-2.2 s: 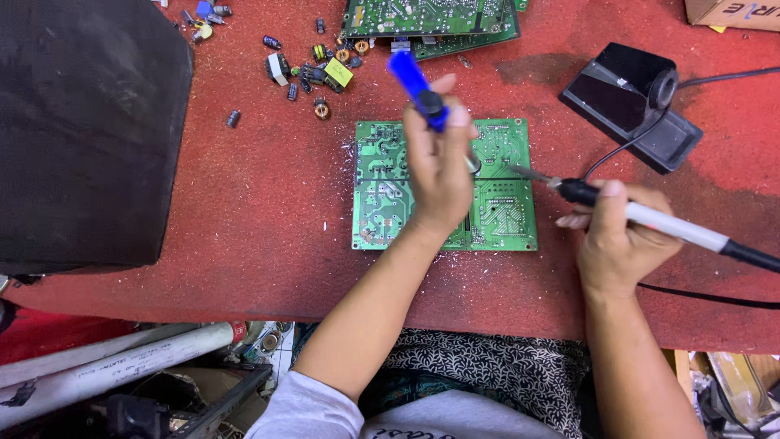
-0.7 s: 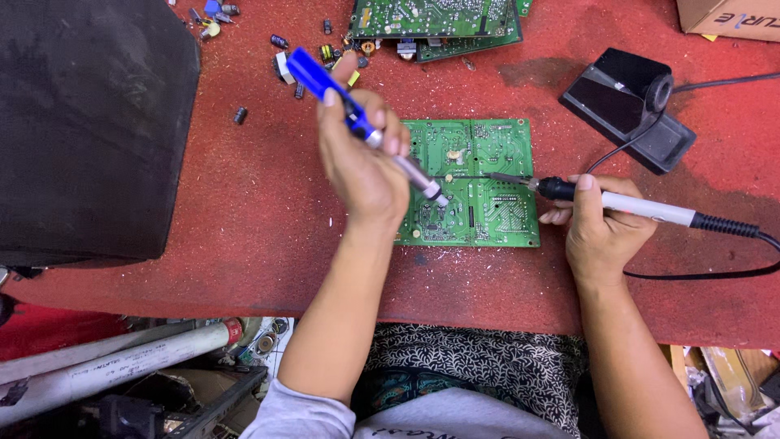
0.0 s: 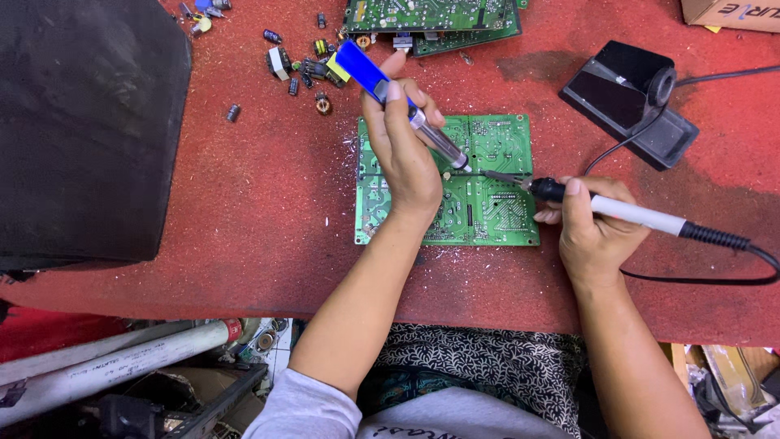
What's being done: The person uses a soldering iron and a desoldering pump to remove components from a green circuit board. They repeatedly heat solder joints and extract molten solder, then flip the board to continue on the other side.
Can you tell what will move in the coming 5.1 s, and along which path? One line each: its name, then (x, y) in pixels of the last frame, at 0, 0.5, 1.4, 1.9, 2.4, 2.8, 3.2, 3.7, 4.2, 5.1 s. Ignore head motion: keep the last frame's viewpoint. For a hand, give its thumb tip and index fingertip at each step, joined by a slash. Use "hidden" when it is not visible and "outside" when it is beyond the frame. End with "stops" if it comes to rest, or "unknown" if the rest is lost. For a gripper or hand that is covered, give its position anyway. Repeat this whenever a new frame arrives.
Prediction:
white and black soldering iron: (607, 206) (573, 236) (607, 206) (604, 203) (613, 172) (613, 149) (616, 152) (612, 176) (607, 183) (606, 183)
left hand: (394, 91)/(400, 62) (411, 93)/(414, 61) (411, 91)/(417, 59) (408, 91)/(411, 59) (407, 88)/(412, 58) (408, 88)/(414, 59) (407, 89)/(415, 59) (406, 90)/(412, 59) (401, 91)/(406, 59) (398, 93)/(401, 61)
right hand: (572, 178)/(565, 184) (543, 202)/(548, 209) (578, 177)/(568, 184) (573, 178)/(563, 182) (578, 152)/(568, 162) (574, 131)/(567, 151) (580, 131)/(564, 152) (583, 150)/(567, 168) stops

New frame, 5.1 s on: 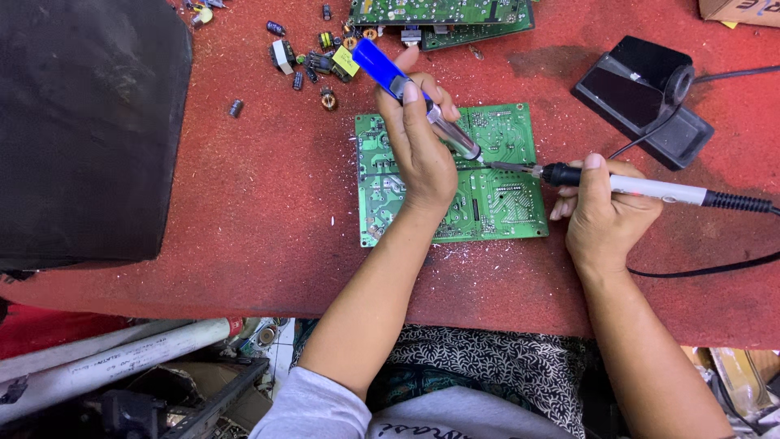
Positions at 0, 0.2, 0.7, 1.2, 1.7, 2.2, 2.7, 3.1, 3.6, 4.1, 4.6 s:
blue and silver desoldering pump: (424, 106) (426, 105) (530, 114) (379, 138) (394, 127) (458, 153) (426, 127) (411, 115) (402, 109) (406, 90) (397, 81)
white and black soldering iron: (622, 184) (622, 183) (702, 175) (658, 170) (646, 171) (651, 169) (640, 170) (627, 173) (595, 199) (598, 194) (591, 197)
left hand: (409, 90)/(413, 57) (412, 91)/(418, 55) (548, 108)/(550, 50) (282, 71)/(369, 129) (375, 70)/(351, 11) (470, 99)/(489, 81) (412, 81)/(424, 56) (397, 85)/(397, 55) (385, 92)/(376, 53) (391, 73)/(382, 34) (375, 57)/(364, 20)
right hand: (594, 155)/(578, 171) (596, 155)/(580, 171) (690, 142)/(648, 155) (633, 142)/(608, 156) (619, 144)/(598, 162) (626, 143)/(603, 158) (612, 145)/(592, 160) (596, 148)/(579, 162) (562, 165)/(554, 173) (566, 167)/(562, 169) (558, 169)/(555, 171)

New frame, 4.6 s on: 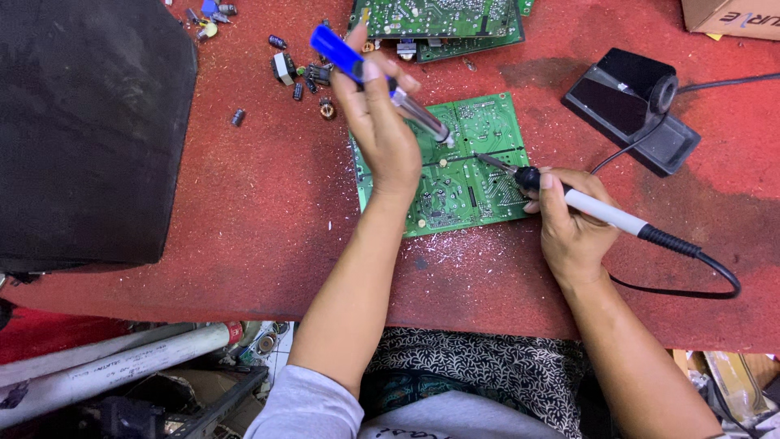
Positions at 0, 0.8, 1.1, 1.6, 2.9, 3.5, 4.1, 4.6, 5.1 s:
blue and silver desoldering pump: (390, 91) (414, 81) (413, 80) (411, 83) (412, 80) (411, 79) (412, 78) (407, 78) (414, 80)
white and black soldering iron: (579, 201) (573, 204) (572, 205) (600, 181) (603, 168) (607, 122) (607, 121) (608, 139) (607, 143)
left hand: (369, 69)/(359, 34) (405, 55)/(396, 23) (406, 55)/(395, 22) (403, 58)/(384, 19) (406, 57)/(394, 18) (405, 57)/(395, 18) (406, 55)/(395, 16) (399, 57)/(389, 16) (396, 59)/(388, 18)
right hand: (547, 175)/(544, 177) (539, 180)/(541, 176) (538, 183)/(540, 178) (574, 159)/(566, 163) (570, 150)/(558, 156) (566, 109)/(562, 125) (569, 106)/(562, 129) (570, 120)/(559, 133) (567, 127)/(559, 136)

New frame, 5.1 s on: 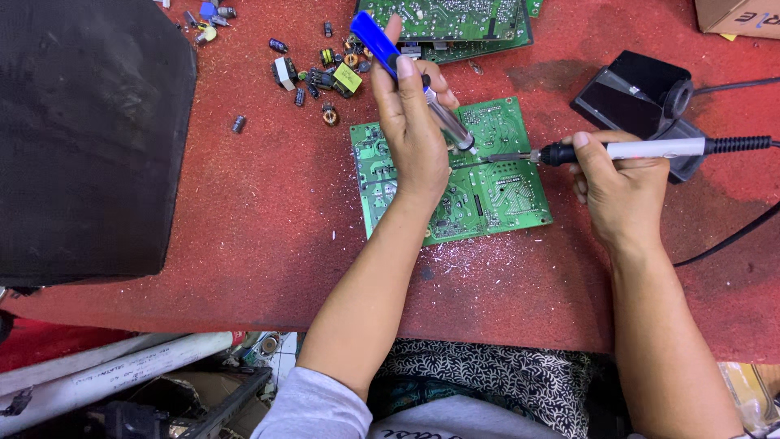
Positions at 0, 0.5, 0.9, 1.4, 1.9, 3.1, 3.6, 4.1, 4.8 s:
blue and silver desoldering pump: (420, 88) (425, 89) (427, 89) (444, 86) (424, 77) (399, 104) (401, 98) (405, 96) (405, 92)
white and black soldering iron: (620, 150) (620, 153) (620, 154) (657, 149) (718, 144) (627, 146) (624, 149) (622, 140) (619, 145)
left hand: (402, 67)/(393, 24) (406, 66)/(400, 24) (411, 66)/(404, 24) (458, 67)/(436, 24) (430, 51)/(416, 4) (366, 59)/(387, 28) (381, 66)/(387, 41) (390, 65)/(389, 35) (388, 65)/(387, 32)
right hand: (579, 133)/(570, 143) (579, 139)/(570, 144) (577, 140)/(569, 144) (618, 129)/(613, 132) (692, 113)/(665, 121) (590, 129)/(577, 138) (587, 130)/(576, 141) (581, 123)/(578, 140) (573, 128)/(572, 144)

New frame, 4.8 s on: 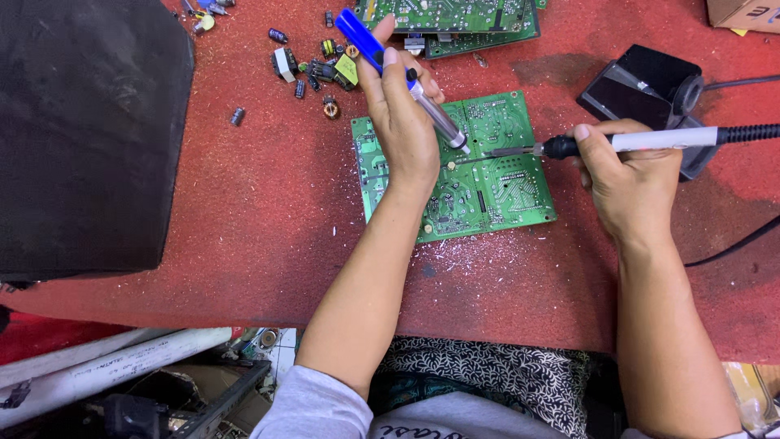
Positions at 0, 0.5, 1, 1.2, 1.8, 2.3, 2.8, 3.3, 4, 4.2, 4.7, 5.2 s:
blue and silver desoldering pump: (408, 85) (419, 85) (431, 85) (449, 78) (433, 92) (434, 120) (461, 131) (459, 132) (412, 91) (407, 88) stops
white and black soldering iron: (626, 143) (623, 151) (623, 157) (677, 146) (705, 146) (649, 148) (654, 144) (658, 145) (634, 146) (632, 146) (630, 146) (627, 153)
left hand: (392, 57)/(391, 22) (403, 57)/(400, 20) (418, 59)/(419, 21) (473, 60)/(452, 17) (434, 47)/(447, 20) (409, 33)/(460, 18) (449, 60)/(494, 31) (467, 75)/(478, 61) (395, 52)/(391, 29) (390, 52)/(384, 30) (391, 51)/(382, 27) (397, 51)/(386, 26)
right hand: (580, 125)/(578, 141) (575, 136)/(574, 145) (576, 140)/(574, 150) (636, 118)/(627, 131) (680, 115)/(653, 125) (611, 127)/(597, 136) (619, 122)/(600, 134) (625, 122)/(606, 132) (597, 130)/(587, 137) (595, 132)/(587, 137) (593, 131)/(583, 138) (584, 138)/(585, 147)

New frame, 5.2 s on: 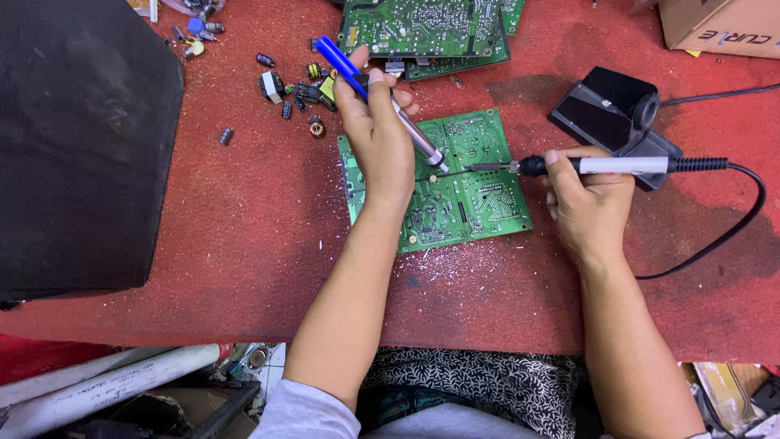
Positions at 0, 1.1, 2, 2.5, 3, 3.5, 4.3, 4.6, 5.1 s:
blue and silver desoldering pump: (385, 106) (403, 107) (404, 108) (471, 123) (419, 130) (410, 142) (450, 153) (428, 140) (369, 99)
white and black soldering iron: (591, 166) (583, 175) (582, 175) (672, 161) (639, 158) (613, 160) (629, 158) (620, 157) (589, 158)
left hand: (375, 75)/(364, 53) (393, 81)/(380, 51) (395, 80)/(380, 51) (486, 102)/(466, 48) (427, 85)/(440, 53) (387, 71)/(398, 40) (458, 106)/(467, 77) (430, 89)/(431, 60) (346, 67)/(317, 44)
right hand: (552, 153)/(554, 161) (540, 164)/(542, 162) (541, 162)/(542, 166) (645, 135)/(636, 144) (607, 137)/(601, 146) (577, 144)/(572, 154) (597, 139)/(592, 148) (587, 140)/(580, 150) (566, 145)/(555, 145)

